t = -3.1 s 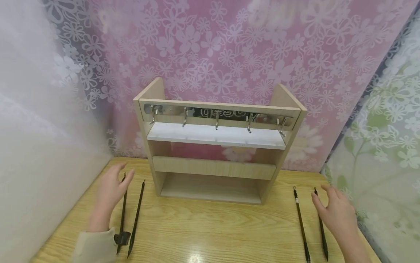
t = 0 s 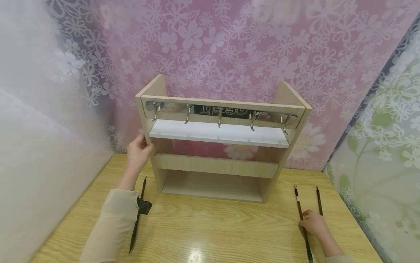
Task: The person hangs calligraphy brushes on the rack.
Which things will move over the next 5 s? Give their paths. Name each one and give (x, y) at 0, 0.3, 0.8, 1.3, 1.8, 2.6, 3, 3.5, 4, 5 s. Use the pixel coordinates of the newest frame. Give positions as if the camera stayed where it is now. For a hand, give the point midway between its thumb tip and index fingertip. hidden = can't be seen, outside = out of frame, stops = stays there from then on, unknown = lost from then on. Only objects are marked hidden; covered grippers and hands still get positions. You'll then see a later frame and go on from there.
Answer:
brown calligraphy brush with white label: (303, 224) (303, 219) (303, 210) (304, 200) (304, 196) (302, 190) (298, 188) (292, 185) (289, 184) (284, 181)
right hand: (306, 217) (307, 213) (306, 204) (308, 198) (307, 194) (305, 192) (301, 190) (296, 189) (293, 188) (287, 184)

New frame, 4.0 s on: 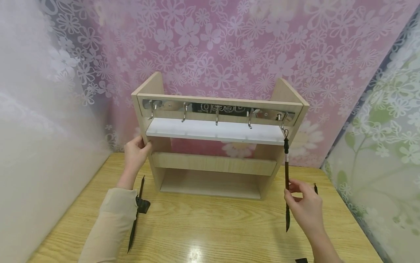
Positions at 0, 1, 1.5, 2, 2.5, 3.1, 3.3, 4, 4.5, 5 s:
brown calligraphy brush with white label: (287, 181) (282, 179) (273, 173) (270, 167) stops
right hand: (291, 185) (285, 182) (275, 179) (272, 174) (272, 172) (271, 171) (272, 171) (279, 174) (288, 177) (297, 182)

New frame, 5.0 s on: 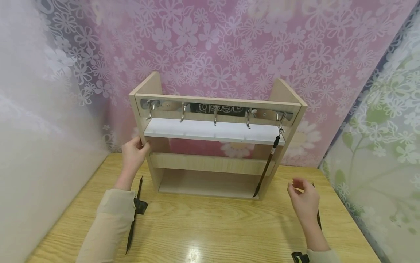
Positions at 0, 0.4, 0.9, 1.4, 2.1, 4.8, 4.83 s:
right hand: (295, 182) (304, 187) (311, 192) (316, 196) (321, 203) unknown

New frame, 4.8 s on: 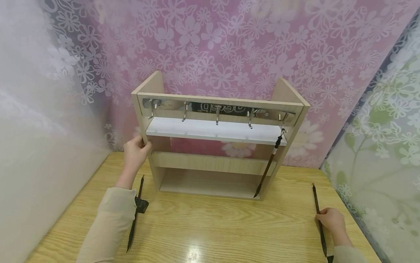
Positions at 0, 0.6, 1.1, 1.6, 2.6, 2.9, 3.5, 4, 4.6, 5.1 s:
black calligraphy brush: hidden (318, 214) (313, 204) (312, 200) hidden (294, 190) (282, 184) (271, 178) (261, 171) (258, 170)

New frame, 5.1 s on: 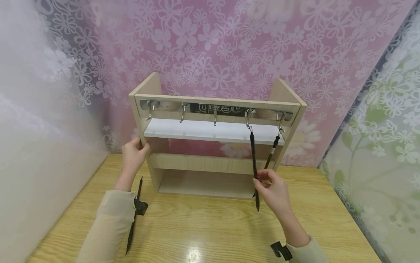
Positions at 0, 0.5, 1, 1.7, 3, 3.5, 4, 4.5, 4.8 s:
black calligraphy brush: (255, 169) (253, 169) (252, 169) (250, 169) (242, 161) stops
right hand: (259, 177) (257, 176) (256, 176) (253, 175) (244, 169) (243, 169) (243, 168) (245, 169) (247, 170)

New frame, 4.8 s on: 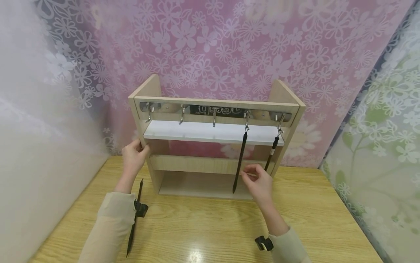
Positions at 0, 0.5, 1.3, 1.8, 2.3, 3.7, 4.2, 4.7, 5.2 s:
left hand: (154, 143) (153, 143) (153, 144) (153, 144) (154, 143) (151, 145) (148, 155) (141, 164) (132, 175)
right hand: (247, 171) (259, 170) (286, 160) (285, 152) (283, 149) stops

